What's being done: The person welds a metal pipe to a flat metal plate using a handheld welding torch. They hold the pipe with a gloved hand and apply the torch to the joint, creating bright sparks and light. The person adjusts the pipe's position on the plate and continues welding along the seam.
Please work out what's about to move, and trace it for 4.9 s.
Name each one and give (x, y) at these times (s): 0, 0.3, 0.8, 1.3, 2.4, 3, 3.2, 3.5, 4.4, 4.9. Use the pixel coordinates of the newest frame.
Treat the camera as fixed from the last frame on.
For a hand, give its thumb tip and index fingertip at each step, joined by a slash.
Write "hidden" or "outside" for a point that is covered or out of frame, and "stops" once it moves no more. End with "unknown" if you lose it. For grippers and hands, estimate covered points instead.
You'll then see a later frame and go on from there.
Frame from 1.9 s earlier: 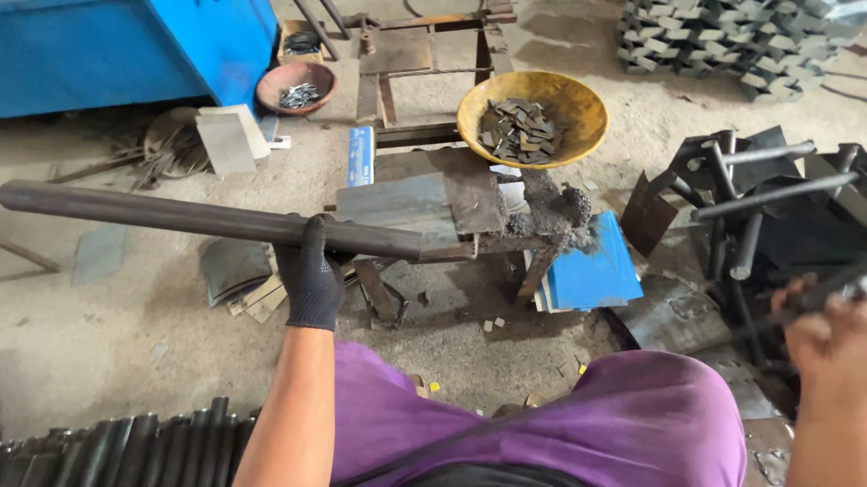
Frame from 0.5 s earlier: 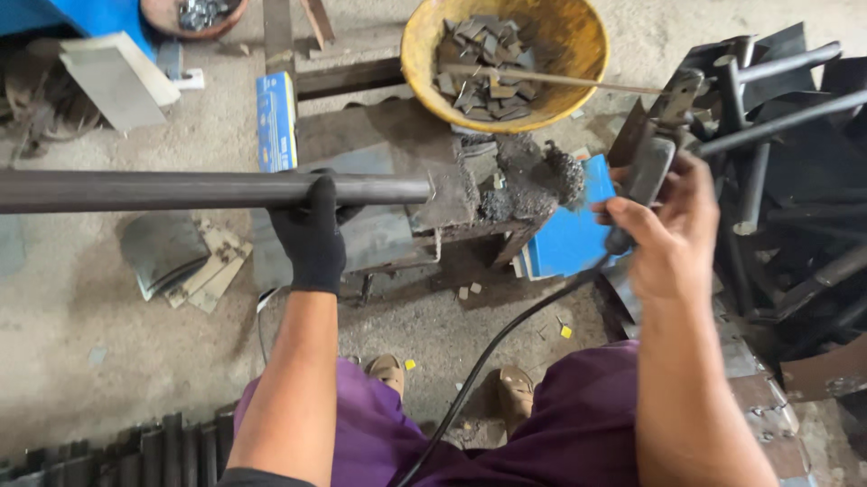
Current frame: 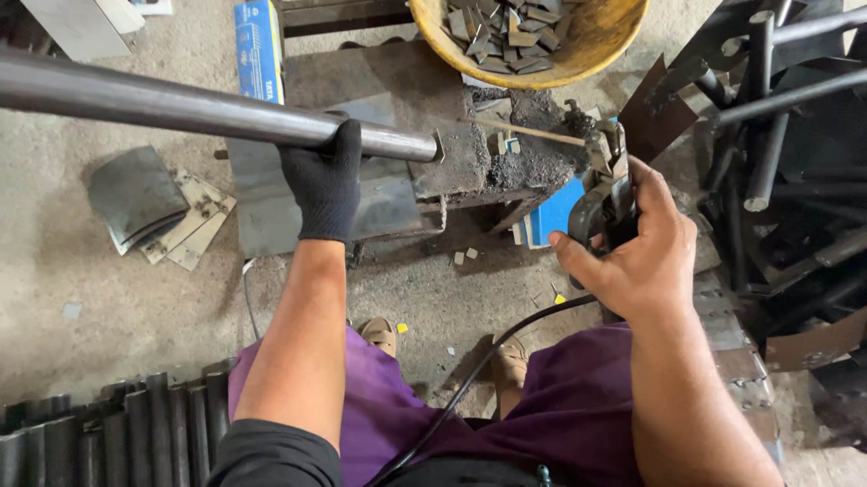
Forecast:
dark steel pipe: (210, 112) (220, 108) (225, 112) (225, 114) (230, 117) (233, 118) (235, 119) (240, 119) (251, 118) (252, 116)
welding electrode holder with rod and cable: (610, 196) (595, 193) (592, 188) (587, 187) (568, 199) stops
left hand: (355, 123)/(312, 110) (362, 128)/(318, 110) (361, 126)/(318, 111) (365, 128)/(320, 114) (366, 126)/(328, 112) (370, 129)/(327, 114) (369, 129)/(328, 117) (373, 126)/(323, 111) (376, 124)/(338, 110) (374, 119)/(340, 110)
right hand: (559, 238)/(612, 168) (550, 234)/(597, 161) (551, 233)/(595, 164) (546, 233)/(591, 161) (515, 238)/(565, 169) (531, 239)/(570, 172) (525, 241)/(574, 168) (527, 240)/(566, 175) (536, 235)/(579, 161) (536, 237)/(568, 168)

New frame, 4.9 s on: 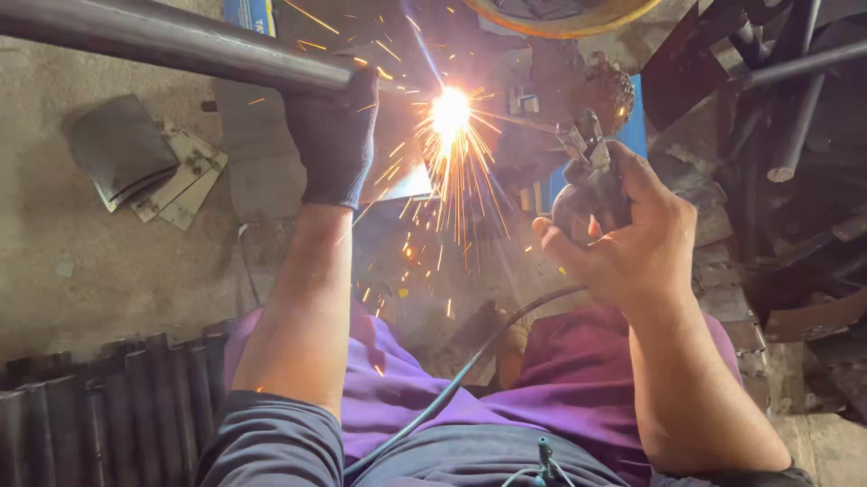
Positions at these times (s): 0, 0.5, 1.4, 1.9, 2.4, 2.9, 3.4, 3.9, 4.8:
dark steel pipe: (224, 53) (233, 42) (294, 28) (295, 19) (303, 33) (303, 29) (224, 62) (497, 33) (158, 47)
flat grey metal plate: (322, 135) (322, 135) (322, 135) (322, 135) (322, 135) (322, 135) (322, 135) (284, 53) (411, 54)
welding electrode holder with rod and cable: (592, 180) (651, 154) (526, 253) (523, 250) (530, 248) (533, 245) (643, 220) (579, 210) (524, 221)
left hand: (370, 71)/(330, 56) (385, 72)/(329, 48) (390, 50)/(303, 18) (392, 45)/(310, 7) (389, 48)/(318, 22) (383, 48)/(313, 16) (329, 42)/(284, 43) (468, 115)/(464, 57) (316, 63)/(278, 33)
right hand: (546, 220)/(589, 148) (575, 193)/(643, 136) (475, 281)/(502, 225) (474, 269)/(498, 215) (484, 274)/(509, 220) (489, 270)/(515, 217) (576, 242)/(647, 179) (535, 233)/(582, 180) (502, 227)/(524, 180)

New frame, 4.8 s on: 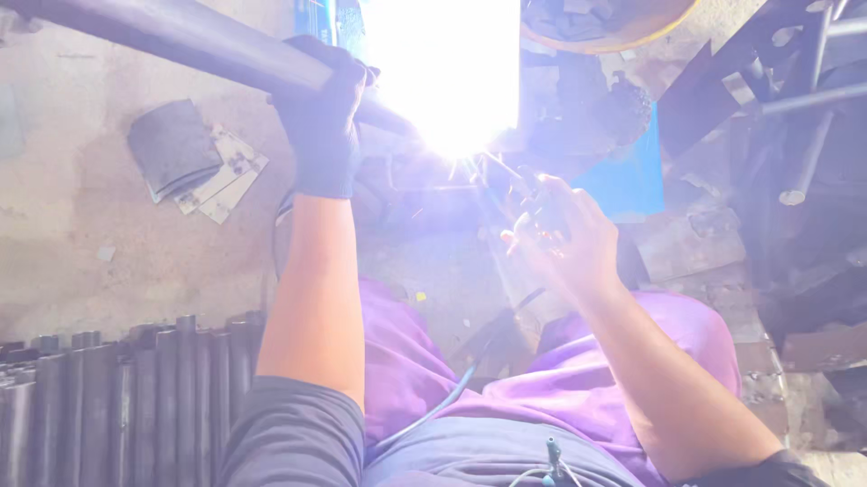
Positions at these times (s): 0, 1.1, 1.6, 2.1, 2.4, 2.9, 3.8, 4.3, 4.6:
dark steel pipe: (230, 51) (240, 48) (238, 48) (255, 55) (214, 54) (180, 56) (480, 225) (441, 275) (442, 266)
flat grey metal plate: (440, 57) (439, 58) (438, 58) (440, 58) (441, 42) (513, 44) (461, 273) (428, 229) (427, 230)
welding electrode holder with rod and cable: (542, 216) (534, 217) (525, 222) (549, 213) (818, 206) (692, 342) (749, 362) stops
left hand: (358, 68)/(328, 42) (360, 71)/(327, 51) (358, 73)/(322, 50) (357, 67)/(327, 51) (361, 77)/(324, 62) (260, 26)/(223, 13) (457, 226)/(464, 221) (445, 271)/(448, 274) (446, 281)/(450, 282)
right hand: (521, 221)/(542, 177) (503, 239)/(536, 184) (500, 246)/(529, 190) (511, 228)/(550, 174) (864, 205)/(820, 176) (674, 330)/(647, 326) (564, 244)/(571, 238) (542, 283)/(547, 267) (536, 281)/(541, 264)

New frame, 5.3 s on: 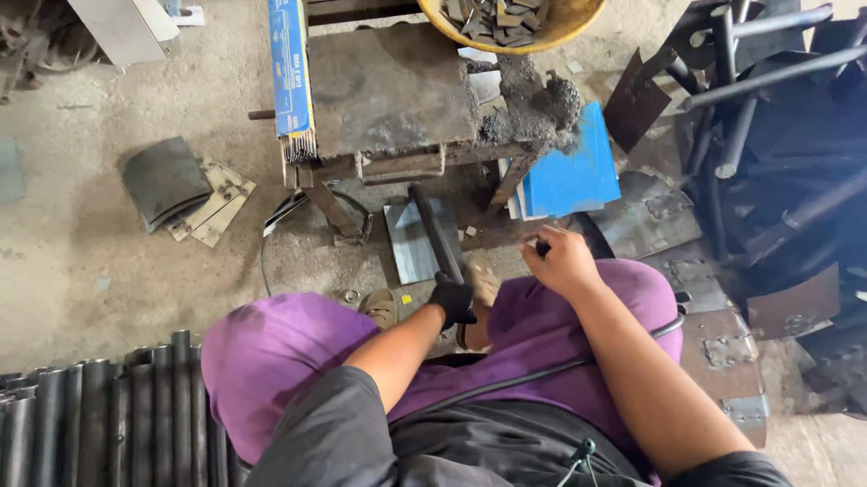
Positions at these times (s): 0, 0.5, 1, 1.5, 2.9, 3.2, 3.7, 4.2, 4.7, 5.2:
left hand: (476, 285)/(446, 275) (481, 319)/(448, 284) (473, 301)/(453, 283) (446, 255)/(442, 257) (423, 243)/(380, 214) (416, 248)/(372, 204) (451, 352)/(479, 322) (456, 352)/(485, 321) (378, 271)/(349, 220) (386, 283)/(373, 227)
right hand: (522, 249)/(526, 238) (514, 234)/(516, 226) (515, 232)/(518, 226) (521, 239)/(525, 234) (527, 251)/(531, 246) stops

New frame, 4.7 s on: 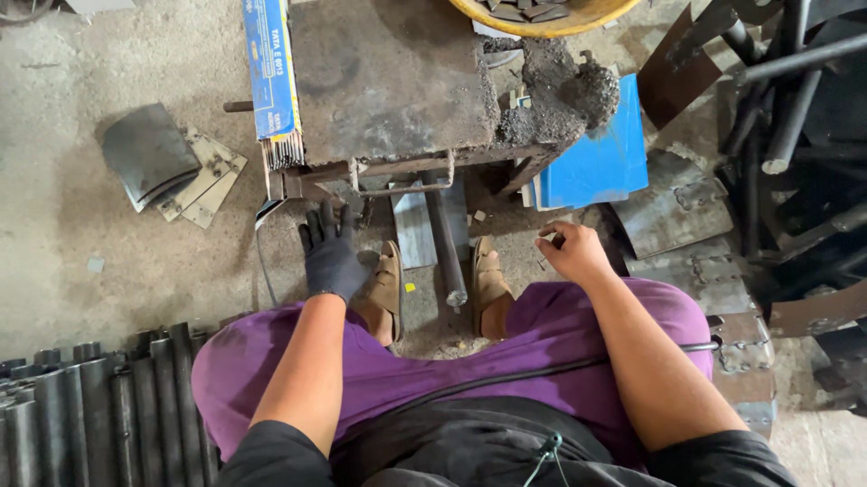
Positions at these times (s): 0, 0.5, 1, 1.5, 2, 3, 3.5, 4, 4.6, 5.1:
dark steel pipe: (443, 241) (443, 241) (443, 241) (443, 241) (417, 237) (353, 255) (376, 340) (396, 162) (335, 114) (335, 114)
flat grey metal plate: (429, 223) (429, 223) (429, 223) (429, 223) (409, 224) (493, 323) (424, 376) (392, 254) (382, 169) (382, 169)
welding electrode holder with rod and cable: (714, 323) (714, 323) (726, 342) (788, 256) (770, 279) (743, 329) (811, 320) (699, 221) (645, 173) (655, 128)
left hand: (378, 256)/(344, 201) (387, 267)/(371, 208) (393, 257)/(367, 201) (398, 275)/(386, 214) (409, 278)/(431, 240) (387, 114)/(354, 77) (393, 251)/(415, 171) (409, 179)/(436, 106) (412, 171)/(403, 166) (460, 13)/(442, 10)
right hand: (537, 243)/(543, 235) (540, 240)/(546, 231) (707, 308)/(711, 339) (770, 253)/(758, 239) (734, 278)/(739, 267) (718, 313)/(704, 297) (803, 271)/(766, 246) (670, 160)/(650, 160) (567, 160)/(611, 136) (529, 185)/(590, 148)

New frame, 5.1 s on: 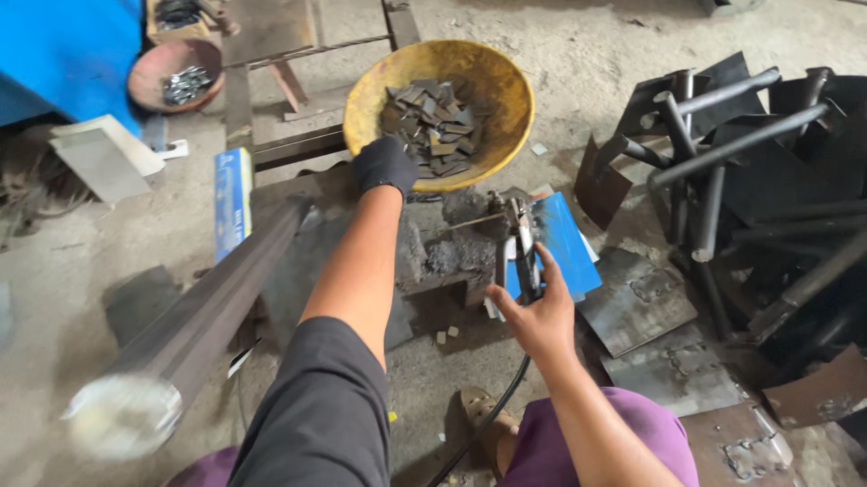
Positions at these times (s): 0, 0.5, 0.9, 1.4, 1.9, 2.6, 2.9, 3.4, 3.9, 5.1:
welding electrode holder with rod and cable: (523, 250) (520, 252) (511, 254) (547, 245) (558, 258) (533, 257) (547, 277) (527, 271) (462, 254) (463, 262)
small flat metal piece: hidden hidden (407, 137) (409, 247) (407, 315) (372, 315) (370, 309) hidden hidden hidden
left hand: (415, 156)/(401, 156) (399, 145)/(395, 148) (395, 136)/(390, 133) (399, 251)/(389, 233) (413, 328)/(400, 291) (379, 324)/(377, 316) (377, 319)/(376, 312) (364, 265)/(360, 265) (373, 235)/(367, 237) (346, 240)/(350, 242)
right hand: (489, 289)/(540, 245) (492, 289)/(539, 245) (488, 290)/(530, 248) (538, 257)/(557, 239) (556, 256)/(566, 240) (508, 294)/(550, 246) (533, 319)/(566, 261) (530, 270)/(527, 252) (462, 262)/(465, 246) (467, 262)/(465, 251)

